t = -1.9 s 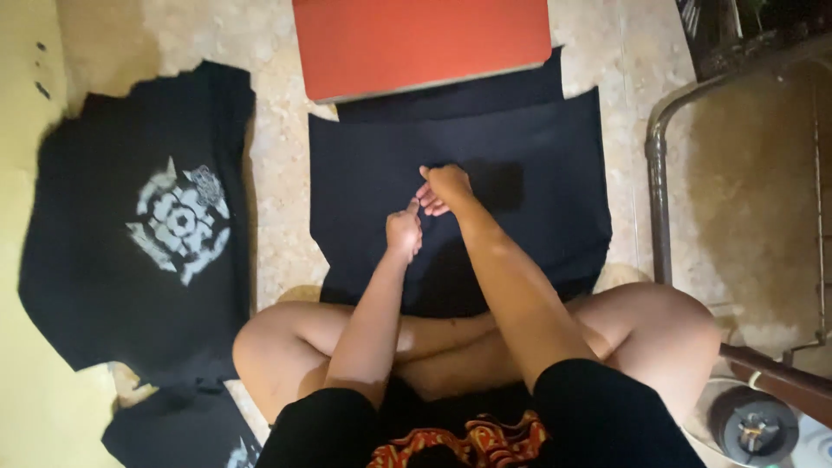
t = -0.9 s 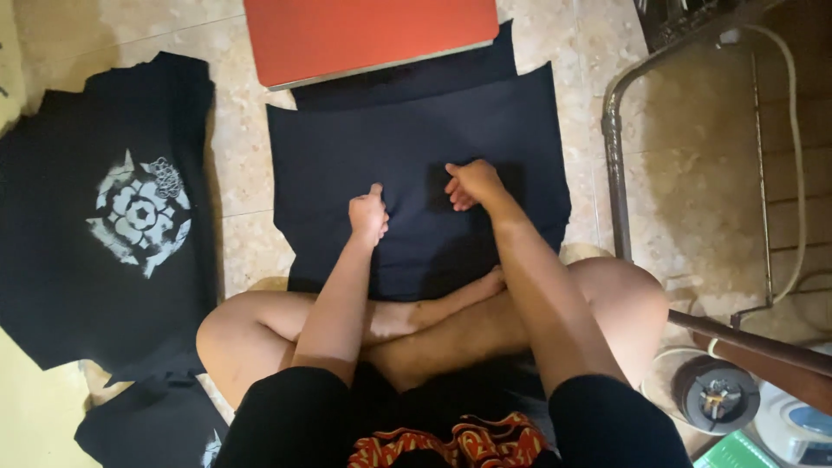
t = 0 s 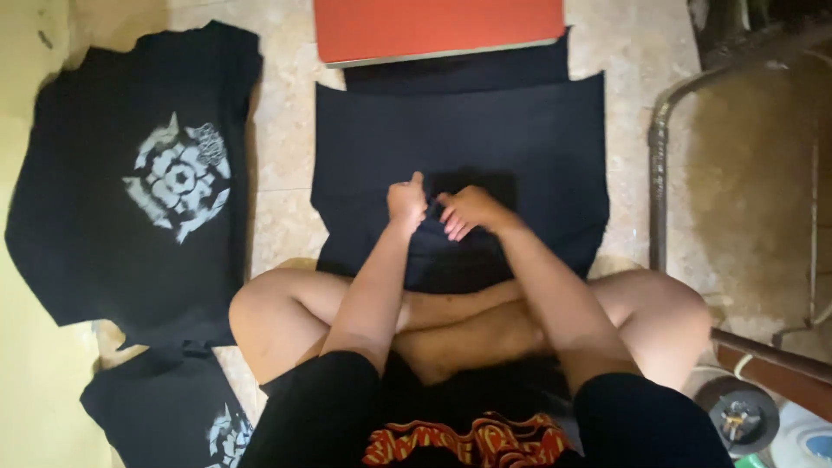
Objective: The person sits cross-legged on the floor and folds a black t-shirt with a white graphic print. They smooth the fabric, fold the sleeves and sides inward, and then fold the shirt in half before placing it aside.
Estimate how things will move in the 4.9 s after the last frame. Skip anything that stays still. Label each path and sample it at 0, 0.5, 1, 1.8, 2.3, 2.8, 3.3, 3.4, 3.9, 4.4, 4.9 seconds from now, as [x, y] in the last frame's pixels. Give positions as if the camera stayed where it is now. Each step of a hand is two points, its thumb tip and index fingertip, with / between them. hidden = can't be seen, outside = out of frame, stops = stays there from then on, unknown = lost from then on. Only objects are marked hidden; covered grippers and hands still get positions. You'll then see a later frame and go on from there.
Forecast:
plain black cloth piece: [462, 179] [462, 179] [462, 179] [470, 185] [490, 179] [508, 173] [510, 180] [516, 179] [523, 188] [523, 183] [527, 190]
left hand: [419, 174]/[426, 195] [421, 181]/[434, 206] [312, 161]/[310, 170] [375, 171]/[363, 158] [320, 159]/[309, 144] [367, 155]/[365, 138] [395, 173]/[393, 146] [395, 172]/[393, 146] [411, 178]/[410, 148] [409, 182]/[413, 157] [416, 184]/[422, 161]
right hand: [440, 199]/[442, 223] [513, 139]/[501, 157] [370, 180]/[374, 167] [364, 137]/[386, 154] [393, 139]/[396, 134] [443, 160]/[452, 164] [420, 156]/[454, 135] [438, 157]/[452, 145] [464, 165]/[487, 164] [500, 201]/[525, 211] [473, 192]/[453, 182]

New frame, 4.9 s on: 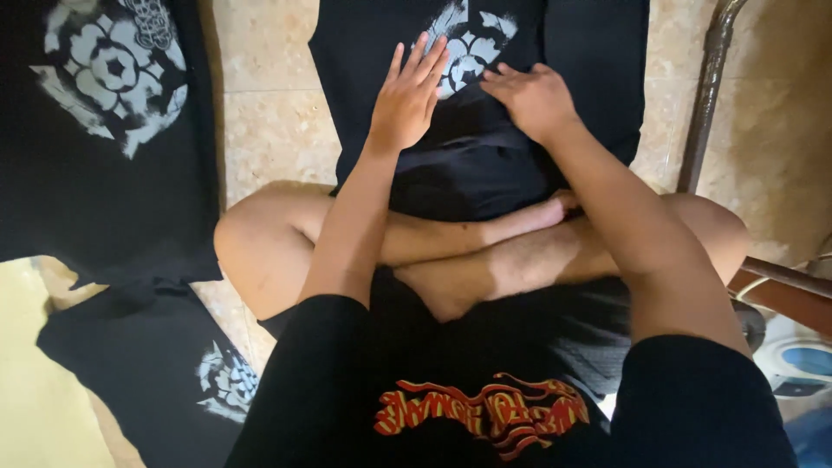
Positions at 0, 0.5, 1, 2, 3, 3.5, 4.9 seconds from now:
plain black cloth piece: [572, 94] [574, 88] [581, 122] [548, 98] [702, 103] [712, 110] [712, 110]
left hand: [439, 82]/[451, 50] [454, 104]/[455, 56] [455, 94]/[456, 52] [461, 22]/outside [633, 143]/[657, 100] [407, 132]/[407, 92] [463, 127]/[456, 68]
right hand: [504, 95]/[481, 82] [489, 94]/[470, 72] [567, 158]/[550, 157] [552, 134]/[564, 89] [659, 97]/[665, 70] [500, 130]/[501, 93] [462, 105]/[460, 60]

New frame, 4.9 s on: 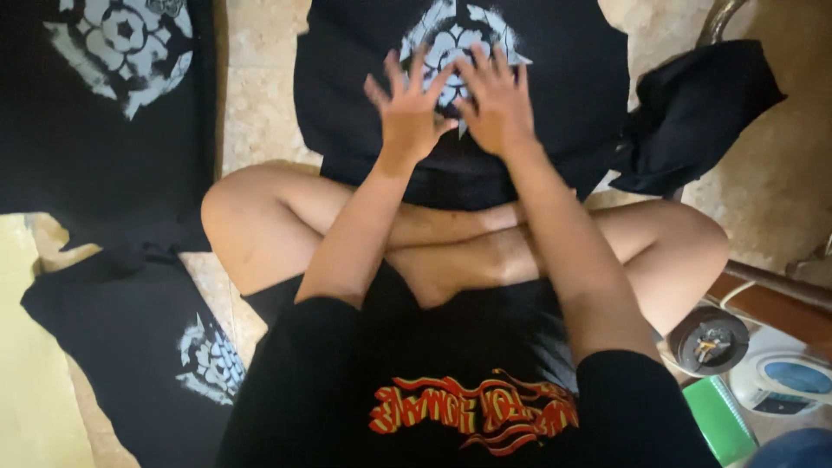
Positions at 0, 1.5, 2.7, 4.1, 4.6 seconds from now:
left hand: [458, 122]/[453, 63] [461, 79]/[460, 41] [458, 80]/[442, 36] [432, 93]/[416, 51] [418, 82]/[407, 44]
right hand: [457, 99]/[458, 56] [505, 65]/[508, 36] [457, 92]/[454, 67] [501, 86]/[503, 56] [471, 70]/[491, 40]

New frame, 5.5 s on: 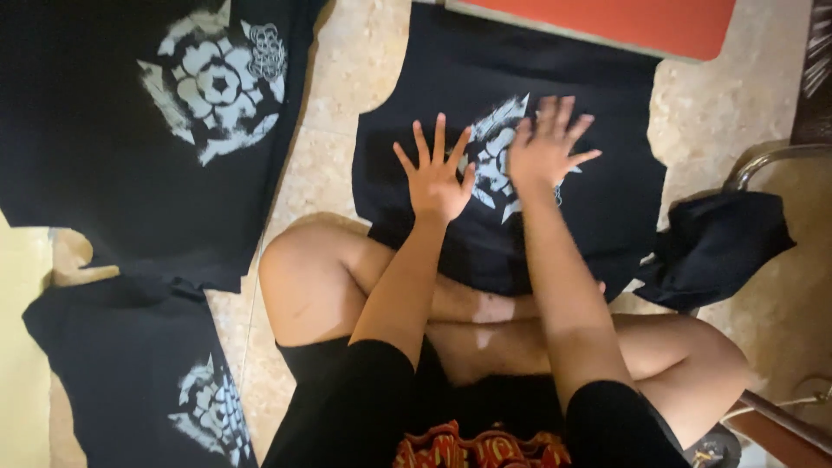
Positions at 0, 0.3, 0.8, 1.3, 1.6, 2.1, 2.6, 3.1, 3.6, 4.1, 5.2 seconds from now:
left hand: [471, 160]/[472, 126] [471, 165]/[471, 127] [469, 165]/[468, 127] [472, 161]/[467, 125] [473, 162]/[467, 128] [477, 161]/[466, 126] [478, 165]/[469, 129] [479, 175]/[478, 126] [532, 173]/[545, 146] [529, 172]/[548, 144] [532, 185]/[543, 151]
right hand: [526, 123]/[552, 96] [509, 129]/[529, 94] [480, 151]/[479, 132] [508, 129]/[515, 106] [512, 118]/[514, 98] [477, 141]/[483, 115] [572, 156]/[594, 134] [545, 165]/[562, 141] [546, 160]/[553, 132] [577, 154]/[590, 126] [563, 175]/[589, 147]

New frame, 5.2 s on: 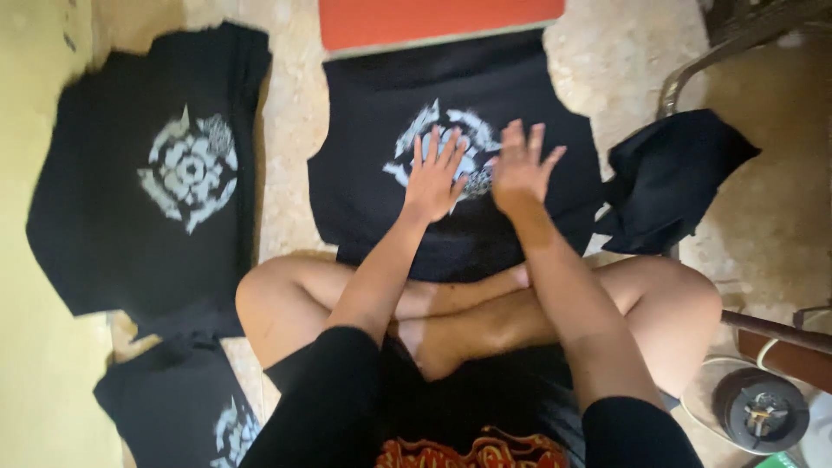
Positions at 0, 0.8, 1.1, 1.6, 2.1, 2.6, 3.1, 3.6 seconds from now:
left hand: [468, 174]/[468, 142] [471, 186]/[466, 151] [471, 186]/[467, 150] [468, 199]/[459, 163] [467, 196]/[454, 156] [458, 245]/[446, 212] [457, 252]/[447, 215] [460, 256]/[446, 220]
right hand: [497, 158]/[507, 125] [508, 141]/[523, 115] [496, 159]/[519, 123] [498, 176]/[498, 149] [466, 195]/[479, 168] [441, 217]/[435, 189] [454, 208]/[453, 189] [465, 179]/[489, 146]

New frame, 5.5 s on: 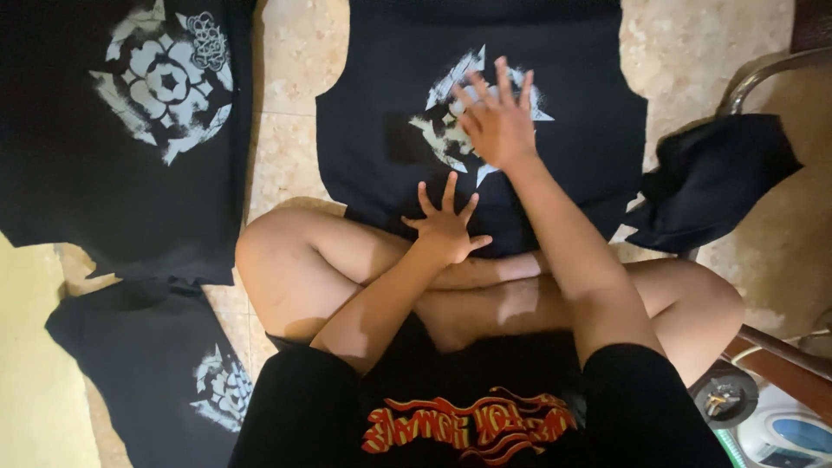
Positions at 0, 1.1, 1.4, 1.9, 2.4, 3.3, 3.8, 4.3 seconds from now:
left hand: [490, 240]/[473, 195] [484, 244]/[473, 200] [455, 146]/[437, 127] [450, 127]/[440, 88] [471, 137]/[472, 99] [474, 141]/[478, 105] [452, 138]/[449, 106] [450, 138]/[445, 102]
right hand: [452, 124]/[448, 91] [458, 113]/[465, 81] [456, 115]/[459, 81] [480, 111]/[491, 79] [477, 136]/[474, 109] [499, 127]/[516, 92] [482, 123]/[502, 86] [455, 132]/[469, 94]

